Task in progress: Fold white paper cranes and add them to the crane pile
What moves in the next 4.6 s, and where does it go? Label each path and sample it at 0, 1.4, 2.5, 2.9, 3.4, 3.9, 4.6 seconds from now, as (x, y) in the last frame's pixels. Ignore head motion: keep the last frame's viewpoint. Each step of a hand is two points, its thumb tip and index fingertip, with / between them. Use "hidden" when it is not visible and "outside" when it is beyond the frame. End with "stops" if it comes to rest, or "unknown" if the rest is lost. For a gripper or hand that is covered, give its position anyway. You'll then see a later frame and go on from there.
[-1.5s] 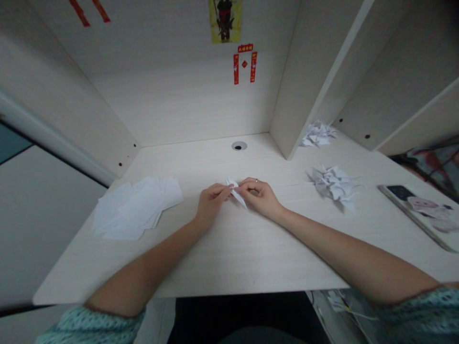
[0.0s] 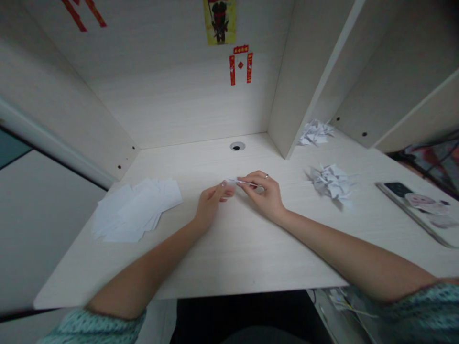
left hand: (225, 182)/(234, 189) (231, 187)/(235, 191) (231, 189)/(235, 194) (232, 189)/(235, 194) (232, 189)/(235, 193) (231, 188)/(235, 194) (225, 185)/(230, 198)
right hand: (241, 184)/(237, 181) (237, 194)/(233, 189) (236, 187)/(237, 187) (236, 190)/(234, 189) (235, 191)/(232, 186) (236, 191)/(235, 193) (235, 192)/(233, 193)

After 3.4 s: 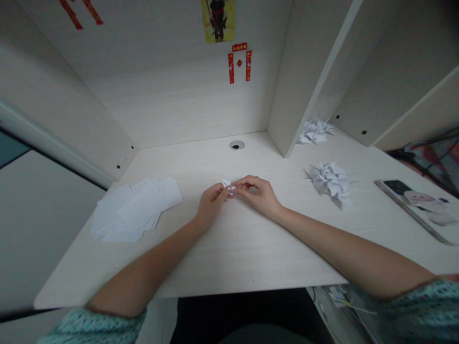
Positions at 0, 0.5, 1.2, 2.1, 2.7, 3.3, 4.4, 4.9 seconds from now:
left hand: (231, 188)/(234, 192) (230, 187)/(234, 193) (225, 184)/(230, 197) (224, 184)/(232, 192) (225, 183)/(231, 184) (240, 195)/(236, 188) (233, 188)/(232, 187) (235, 191)/(233, 184)
right hand: (234, 190)/(232, 185) (235, 190)/(234, 192) (234, 191)/(233, 192) (235, 193)/(232, 183) (236, 187)/(235, 184) (238, 183)/(238, 185) (236, 190)/(238, 193) (235, 190)/(239, 193)

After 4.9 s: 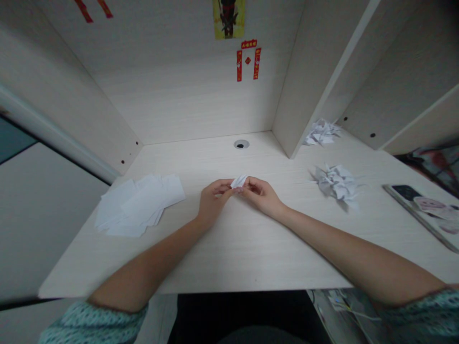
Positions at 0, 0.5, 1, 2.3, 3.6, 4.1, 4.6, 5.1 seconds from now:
left hand: (238, 190)/(236, 183) (232, 186)/(233, 178) (231, 186)/(233, 179) (234, 189)/(238, 185) (235, 188)/(235, 181) (232, 185)/(231, 179) (239, 192)/(236, 193) (241, 196)/(235, 201)
right hand: (239, 189)/(243, 192) (238, 191)/(238, 179) (242, 188)/(240, 184) (243, 187)/(243, 188) (243, 185)/(242, 184) (239, 189)/(240, 183) (242, 187)/(237, 181) (241, 185)/(242, 187)

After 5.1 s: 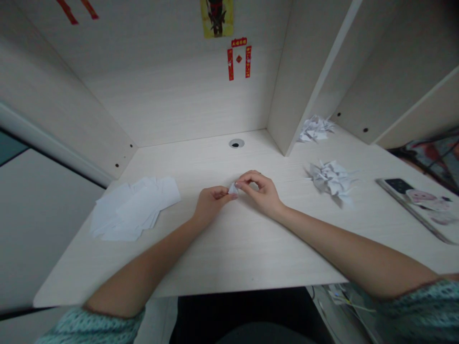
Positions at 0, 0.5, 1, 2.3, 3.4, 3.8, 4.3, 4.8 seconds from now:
partly folded white paper crane: (233, 189) (235, 186) (228, 183) (230, 183) (229, 179) (231, 185) stops
left hand: (237, 195)/(231, 201) (237, 192)/(237, 194) (232, 187)/(231, 189) (231, 185)/(231, 193) (227, 182)/(227, 184) (233, 191)/(233, 188) (237, 193)/(235, 194) (236, 191)/(233, 196)
right hand: (236, 184)/(238, 187) (244, 178)/(243, 182) (238, 191)/(231, 184) (240, 187)/(233, 189) (242, 175)/(240, 175) (236, 185)/(236, 185) stops

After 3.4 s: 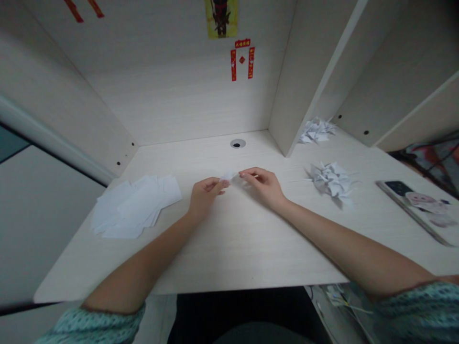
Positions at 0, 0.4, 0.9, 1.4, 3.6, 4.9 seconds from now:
partly folded white paper crane: (230, 179) (232, 184) (233, 188) (232, 185) stops
left hand: (227, 181)/(228, 184) (234, 190)/(233, 188) (238, 192)/(236, 194) (236, 191)/(234, 195) (235, 189)/(234, 191) unknown
right hand: (243, 175)/(240, 175) (237, 184)/(237, 184) (237, 185)/(237, 187) (237, 184)/(238, 186) (243, 183)/(238, 181) (241, 179)/(240, 186)

